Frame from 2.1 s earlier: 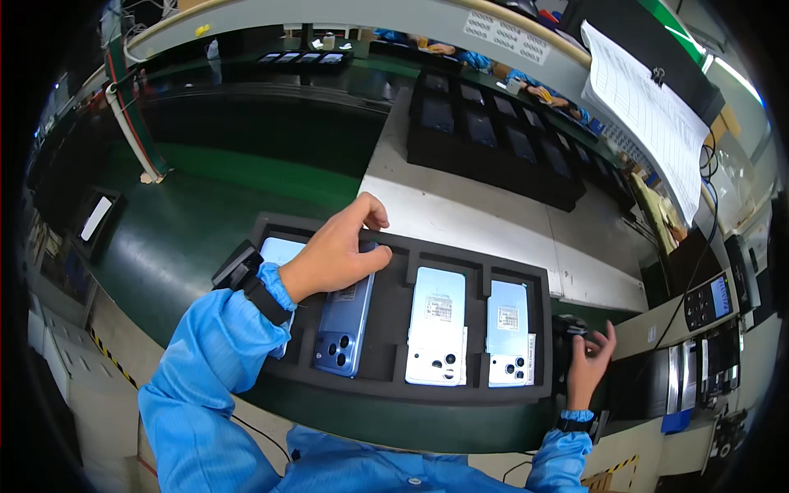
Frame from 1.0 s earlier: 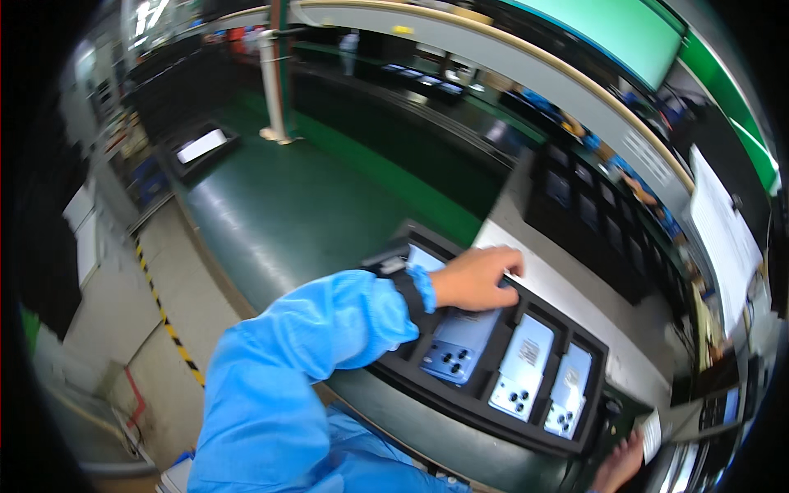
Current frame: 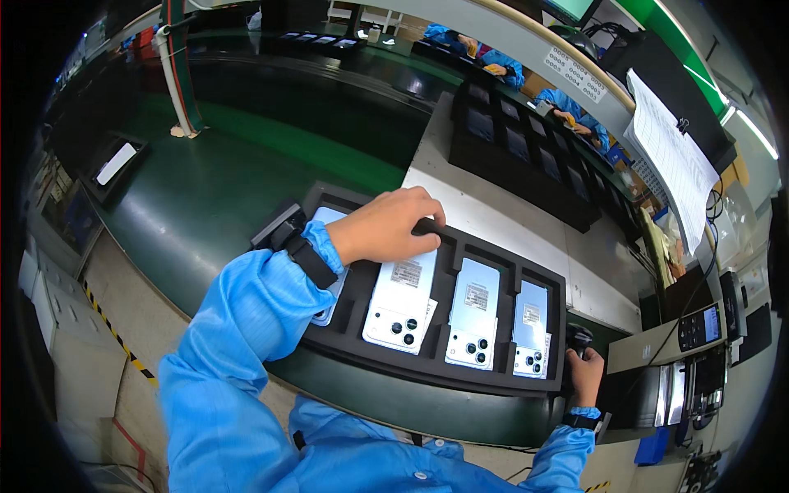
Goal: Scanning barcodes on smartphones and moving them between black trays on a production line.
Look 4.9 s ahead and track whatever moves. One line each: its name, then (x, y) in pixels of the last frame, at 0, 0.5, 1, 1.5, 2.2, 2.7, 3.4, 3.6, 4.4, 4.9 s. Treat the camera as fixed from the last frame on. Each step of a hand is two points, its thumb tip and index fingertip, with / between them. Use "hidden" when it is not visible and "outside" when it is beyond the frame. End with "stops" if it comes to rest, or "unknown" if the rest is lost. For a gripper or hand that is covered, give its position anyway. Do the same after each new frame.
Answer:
black handheld barcode scanner: (579, 345) (461, 285) (381, 287) (438, 295) (583, 340) (585, 337) (586, 334) (589, 336) (591, 349) (591, 349)
black foam tray of phones: (438, 298) (438, 298) (438, 298) (438, 298) (463, 307) (480, 315) stops
light blue smartphone: (402, 296) (451, 303) stops
light blue smartphone: (325, 265) (325, 265) (325, 265) (325, 265) (325, 265) (350, 284) (331, 260) (340, 259) (330, 263) (335, 266)
left hand: (432, 238)/(435, 222) (359, 191)/(367, 200) (353, 192)/(359, 206) (340, 200)/(341, 183) (295, 248)/(316, 233) (385, 265)/(404, 210) (354, 220)/(372, 211) (359, 220)/(372, 218) (363, 207)/(358, 213) unknown
right hand: (576, 351)/(584, 355) (456, 283)/(480, 233) (361, 288)/(392, 234) (405, 311)/(426, 244) (566, 347)/(590, 330) (567, 342)/(591, 326) (567, 339)/(590, 324) (568, 340)/(593, 328) (682, 367)/(676, 357) (682, 368)/(674, 361)

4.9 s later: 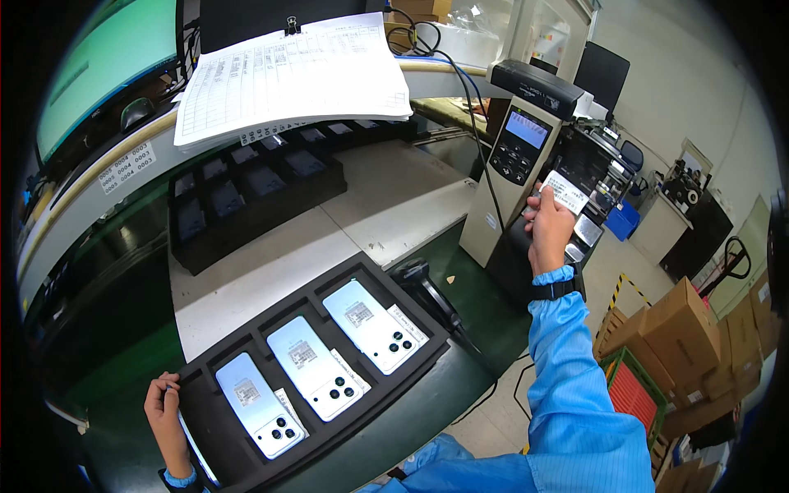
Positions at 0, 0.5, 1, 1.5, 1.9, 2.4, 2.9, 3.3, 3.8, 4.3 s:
black handheld barcode scanner: (428, 291) (428, 291) (428, 291) (428, 291) (428, 291) (428, 291) (431, 278) (405, 334) (430, 288) (422, 275)
black foam tray of phones: (291, 380) (291, 380) (291, 380) (295, 384) (274, 347) (270, 269) stops
light blue smartphone: (259, 403) (259, 403) (259, 403) (259, 403) (239, 370) (244, 283) stops
light blue smartphone: (197, 441) (200, 441) (229, 432) (215, 435) (189, 399) (205, 308) stops
white barcode label: (287, 408) (287, 408) (287, 408) (287, 408) (267, 372) (267, 287) stops
white barcode label: (565, 194) (343, 289) (248, 437) (245, 442) (213, 406) hidden hidden hidden hidden hidden
right hand: (549, 185)/(535, 188) (355, 329)/(356, 341) (251, 444)/(271, 436) (429, 332)/(446, 307) (404, 275)/(412, 269) (393, 227)/(388, 221) (431, 291)/(436, 286) (420, 335)/(417, 337) (434, 294)/(442, 293) (427, 282)/(436, 268)

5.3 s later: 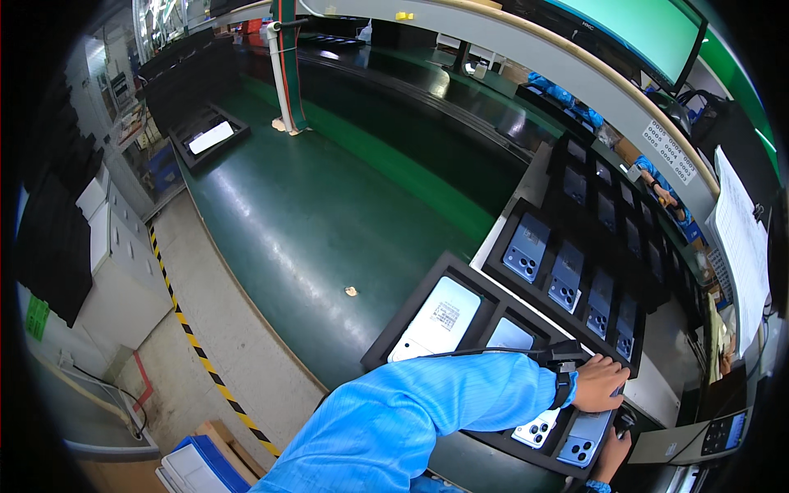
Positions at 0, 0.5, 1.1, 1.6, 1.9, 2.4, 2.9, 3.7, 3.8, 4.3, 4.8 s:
black handheld barcode scanner: (624, 422) (623, 423) (621, 420) (619, 433) (619, 433) (619, 433) (616, 426) (573, 432) (572, 430) (620, 438) (612, 435)
light blue smartphone: (540, 422) (540, 422) (540, 422) (540, 422) (540, 422) (540, 422) (540, 422) (540, 422) (540, 422) (547, 405) (553, 402)
white barcode label: hidden hidden hidden (694, 473) (691, 485) (598, 430) hidden hidden hidden hidden hidden
left hand: (614, 398)/(614, 383) (614, 398)/(614, 383) (611, 397)/(612, 380) (601, 386)/(601, 375) (604, 390)/(603, 380) (606, 387)/(608, 370) (586, 402)/(599, 377) (557, 374)/(571, 364) (555, 372)/(569, 363) (560, 380)/(568, 364) (573, 374)/(572, 357)
right hand: (614, 429)/(617, 428) (612, 428)/(615, 425) (609, 425)/(613, 424) (662, 441)/(670, 448) (696, 468)/(691, 461) (591, 446)/(579, 451) (603, 441)/(616, 442) (550, 443)/(544, 436) (547, 441)/(540, 436) (600, 442)/(609, 431) (598, 441)/(605, 443)

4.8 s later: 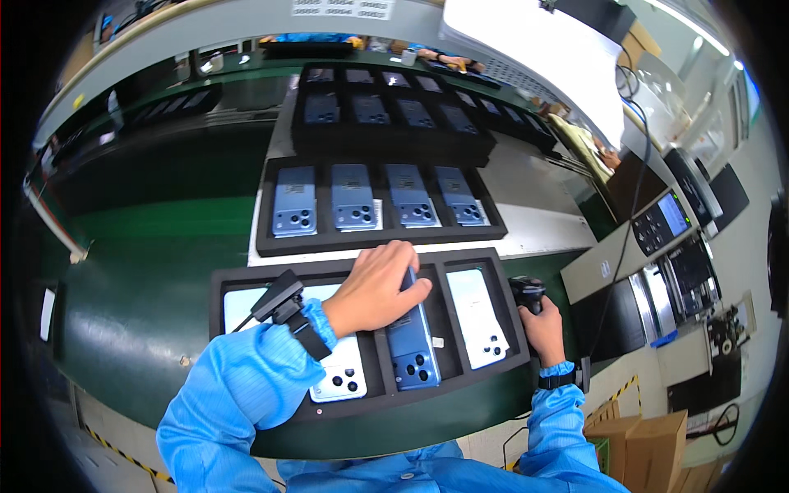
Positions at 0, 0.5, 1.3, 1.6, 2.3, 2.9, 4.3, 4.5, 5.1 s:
black handheld barcode scanner: (529, 297) (531, 296) (531, 295) (531, 296) (526, 294) (534, 312) (534, 312) (531, 302) (429, 336)
white barcode label: hidden hidden hidden hidden hidden (661, 282) (444, 348) stops
left hand: (422, 286)/(409, 271) (426, 286)/(415, 268) (427, 285)/(418, 266) (427, 287)/(419, 267) (411, 285)/(409, 267) (404, 280)/(404, 265) (418, 295)/(416, 270) (411, 297)/(415, 268) (348, 280)/(351, 278)
right hand: (522, 309)/(532, 304) (523, 307)/(532, 304) (524, 307)/(532, 304) (524, 307)/(532, 304) (519, 302)/(545, 282) (646, 268)/(633, 268) (462, 363)/(461, 346) (523, 320)/(543, 296) (430, 342)/(409, 338)

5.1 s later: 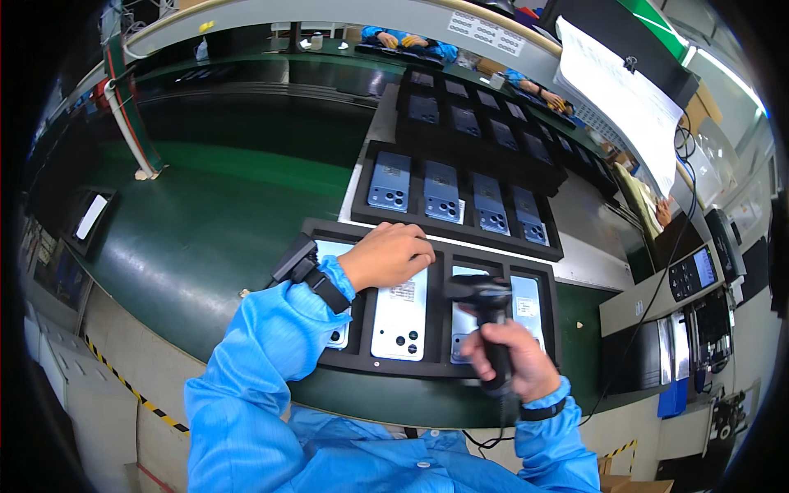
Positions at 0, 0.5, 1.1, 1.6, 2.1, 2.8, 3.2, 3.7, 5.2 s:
black handheld barcode scanner: (489, 320) (497, 327) (577, 313) (562, 311) (562, 311) (568, 315) (564, 312) (568, 318) (585, 318)
light blue smartphone: (401, 311) (399, 314) (398, 314) (405, 312) (402, 310) (406, 313) (400, 311) (396, 310) (417, 314)
left hand: (425, 261)/(425, 261) (436, 268)/(430, 262) (434, 267)/(426, 260) (418, 265)/(414, 256) (415, 261)/(416, 252) (419, 262)/(415, 256) (409, 258)/(406, 253) (408, 256)/(405, 250) (442, 267)/(437, 261)
right hand: (489, 326)/(468, 322) (492, 345)/(486, 327) (568, 321)/(570, 324) (555, 321)/(558, 324) (553, 321)/(556, 325) (555, 322)/(557, 326) (554, 319)/(557, 324) (643, 320)/(649, 321) (573, 321)/(587, 311)

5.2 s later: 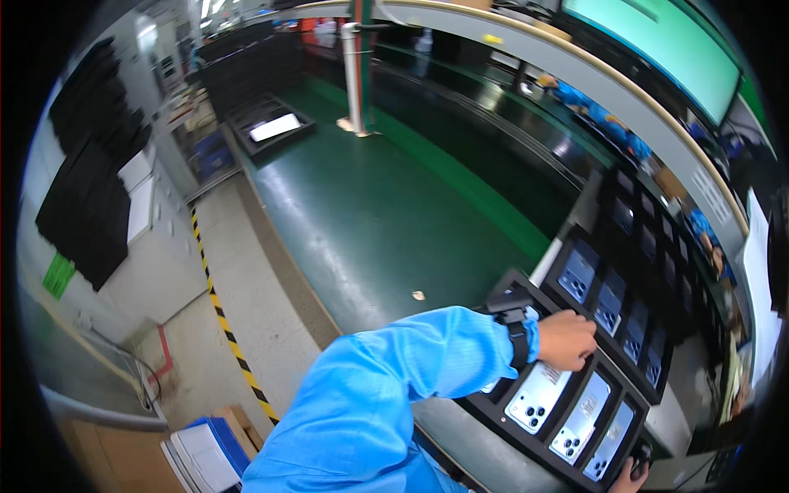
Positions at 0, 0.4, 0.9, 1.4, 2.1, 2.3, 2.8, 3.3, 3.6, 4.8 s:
black handheld barcode scanner: (641, 458) (660, 443) (515, 374) (627, 456) (635, 450) (635, 451) (629, 449) (628, 455) (628, 453) (637, 452)
left hand: (576, 360)/(575, 353) (560, 317)/(556, 308) (534, 294)/(538, 287) (519, 315)/(528, 282) (524, 313)/(531, 293) (524, 314)/(526, 301) (516, 305)/(519, 290) (520, 305)/(520, 292) (520, 306)/(519, 293) (530, 309)/(528, 298)
right hand: (631, 457)/(645, 454) (655, 440)/(649, 431) (499, 383)/(498, 376) (615, 458)/(619, 454) (624, 450)/(623, 453) (624, 450)/(622, 454) (621, 451)/(620, 453) (621, 456)/(620, 459) (622, 455)/(620, 458) outside

